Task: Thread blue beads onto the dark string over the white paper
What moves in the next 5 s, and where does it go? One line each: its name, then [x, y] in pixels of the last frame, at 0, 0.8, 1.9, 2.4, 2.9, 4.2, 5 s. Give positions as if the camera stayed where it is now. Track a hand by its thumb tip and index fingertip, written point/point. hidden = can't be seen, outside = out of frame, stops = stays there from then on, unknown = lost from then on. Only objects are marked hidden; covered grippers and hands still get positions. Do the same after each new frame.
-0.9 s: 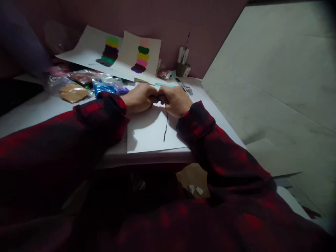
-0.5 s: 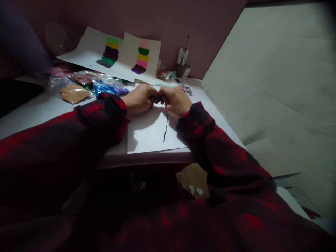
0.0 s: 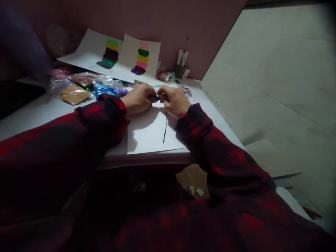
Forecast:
right hand: [162, 97]/[157, 96] [168, 92]/[162, 93] [163, 93]/[160, 96] [161, 96]/[158, 98] [159, 96]/[157, 99] [158, 97]/[157, 99] [157, 97]/[157, 97]

